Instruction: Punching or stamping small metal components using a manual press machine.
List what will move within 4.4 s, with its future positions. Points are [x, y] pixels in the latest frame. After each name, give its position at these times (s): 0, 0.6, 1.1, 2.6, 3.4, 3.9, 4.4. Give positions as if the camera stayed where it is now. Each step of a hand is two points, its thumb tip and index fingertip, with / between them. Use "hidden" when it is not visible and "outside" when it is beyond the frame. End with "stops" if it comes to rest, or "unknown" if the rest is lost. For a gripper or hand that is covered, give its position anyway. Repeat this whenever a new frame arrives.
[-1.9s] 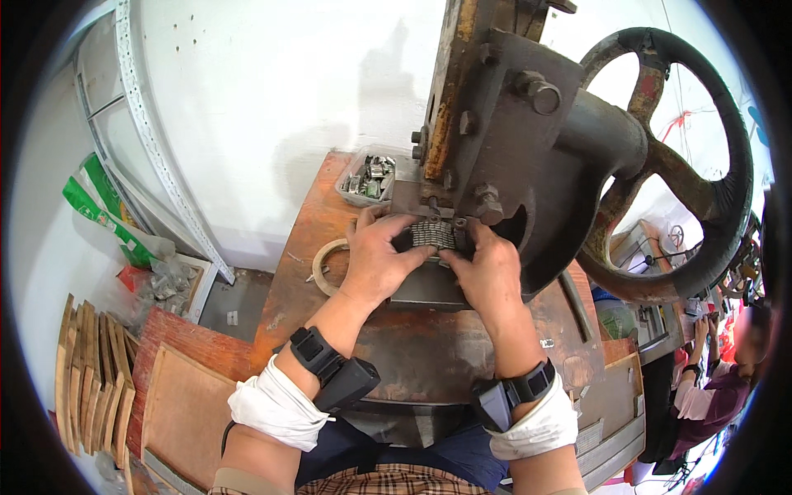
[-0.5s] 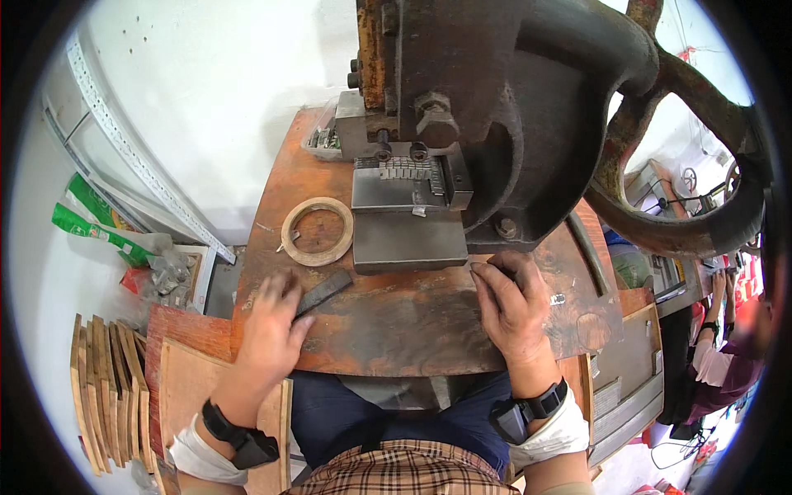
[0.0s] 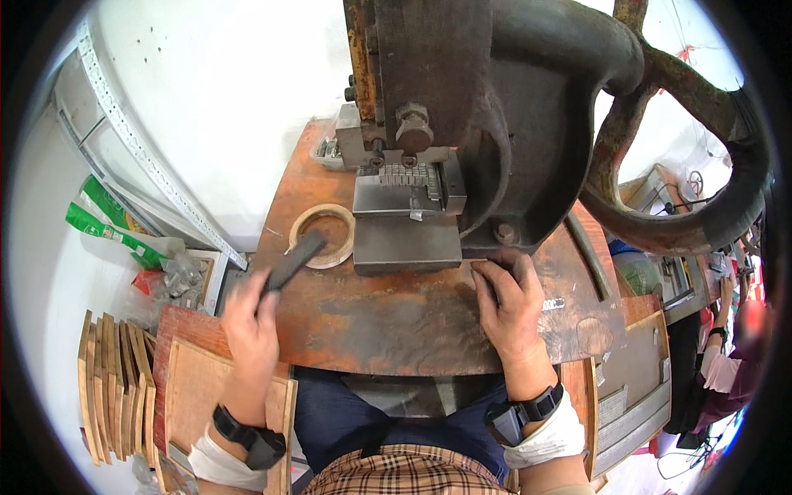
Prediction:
dark flat metal bar: [292, 262] [399, 184] [410, 183] [405, 183] [389, 189] [393, 193] [406, 193]
left hand: [277, 297]/[268, 277] [382, 192]/[353, 177] [394, 190]/[374, 166] [389, 188]/[369, 171] [363, 195]/[354, 174] [367, 203]/[361, 181] [384, 200]/[376, 184]
right hand: [478, 272]/[481, 261] [475, 275]/[480, 258] [476, 276]/[479, 259] [468, 281]/[471, 267] [467, 283]/[469, 273] stops

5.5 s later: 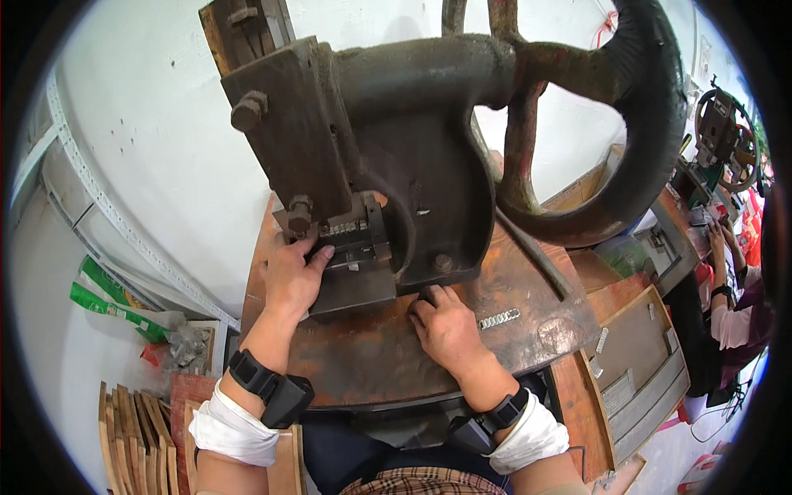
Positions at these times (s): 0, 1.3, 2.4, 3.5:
dark flat metal bar: [344, 240] [353, 235] [333, 346] [333, 346]
left hand: [330, 249]/[316, 237] [345, 246]/[328, 237] [321, 289]/[312, 266] [343, 251]/[336, 237]
right hand: [415, 317]/[416, 308] [422, 306]/[419, 296] [420, 338]/[420, 331] [416, 341]/[418, 334]

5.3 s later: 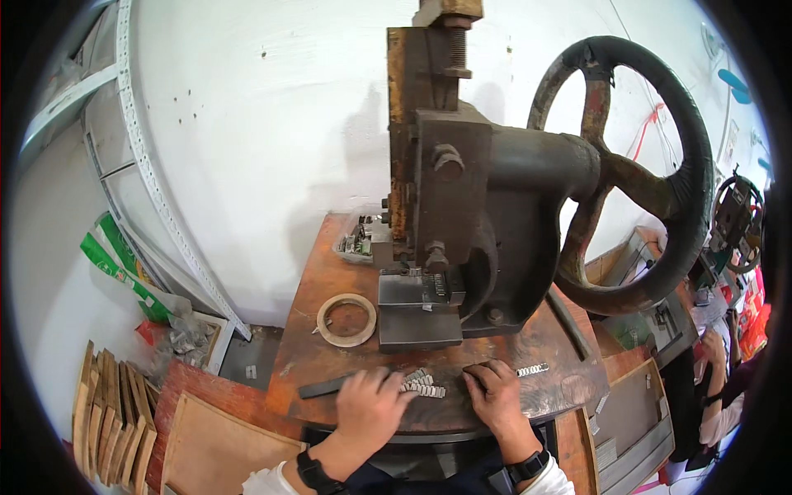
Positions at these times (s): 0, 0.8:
dark flat metal bar: [327, 387] [326, 352]
left hand: [403, 395]/[393, 375] [308, 375]/[297, 358]

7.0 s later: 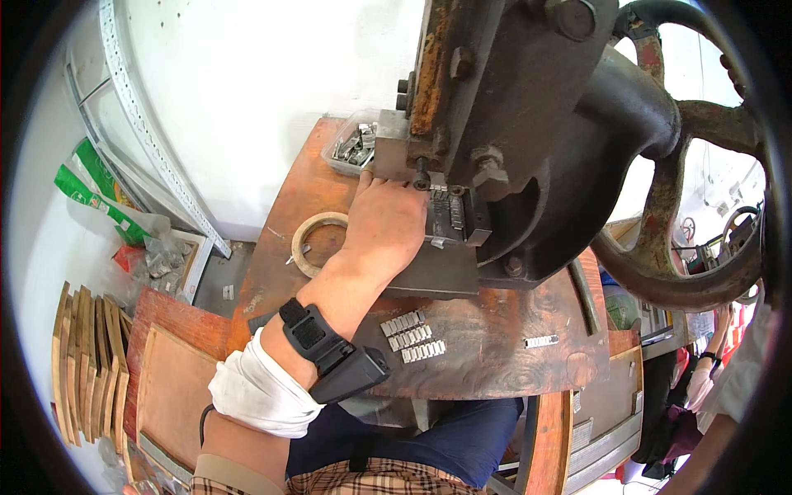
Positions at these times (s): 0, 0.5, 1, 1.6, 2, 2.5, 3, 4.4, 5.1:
stack of silver watch band pieces: [437, 210] [431, 205] [419, 209] [419, 205] [420, 202] [449, 275] [471, 337] [486, 353] [486, 354]
left hand: [417, 202]/[417, 202] [425, 215]/[426, 193] [433, 220]/[418, 193] [424, 213]/[411, 198] [406, 209]/[410, 196] [424, 220]/[419, 203] [405, 205]/[404, 200] [475, 350]/[475, 336] [478, 350]/[484, 325]

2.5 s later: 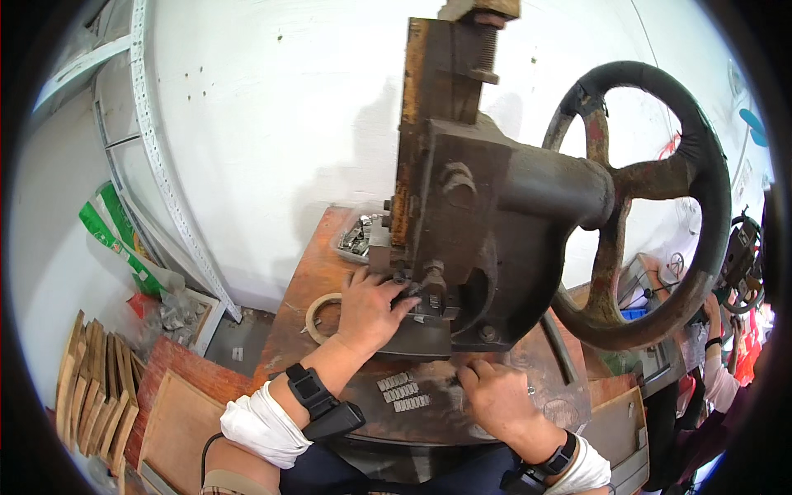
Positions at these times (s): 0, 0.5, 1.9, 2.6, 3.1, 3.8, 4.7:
stack of silver watch band pieces: [431, 342] [454, 392] [467, 405] stops
left hand: [409, 299]/[406, 286] [394, 288]/[394, 284] [458, 403]/[457, 391] [461, 403]/[465, 382] [454, 387]/[451, 378] [459, 399]/[454, 387] [458, 418]/[460, 397]
right hand: [469, 389]/[465, 375] [455, 399]/[457, 384] [466, 417]/[476, 398] [473, 420]/[480, 404] [474, 416]/[475, 400] [471, 416]/[470, 391] [475, 412]/[480, 389]

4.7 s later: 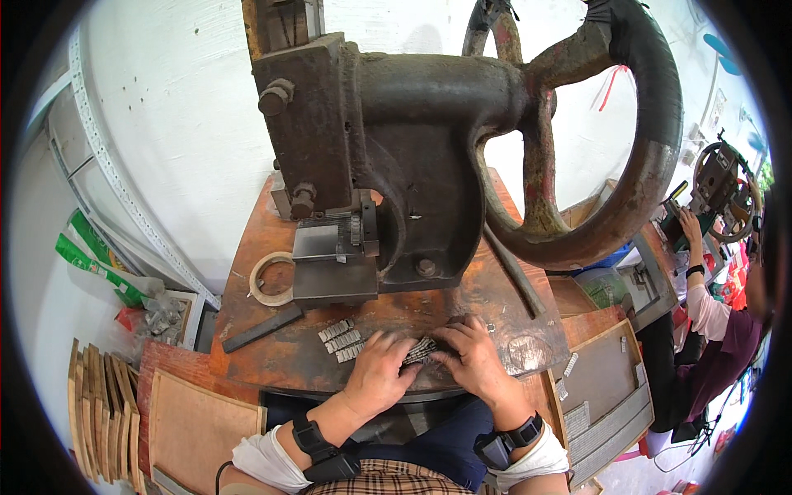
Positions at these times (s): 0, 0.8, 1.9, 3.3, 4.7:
left hand: [416, 367]/[413, 343] [410, 381]/[409, 363] [405, 369]/[408, 344] [415, 367]/[415, 328] [403, 369]/[410, 335]
right hand: [433, 358]/[434, 332] [419, 344]/[411, 328] [428, 362]/[414, 336] [430, 351]/[427, 324] [427, 369]/[428, 321]

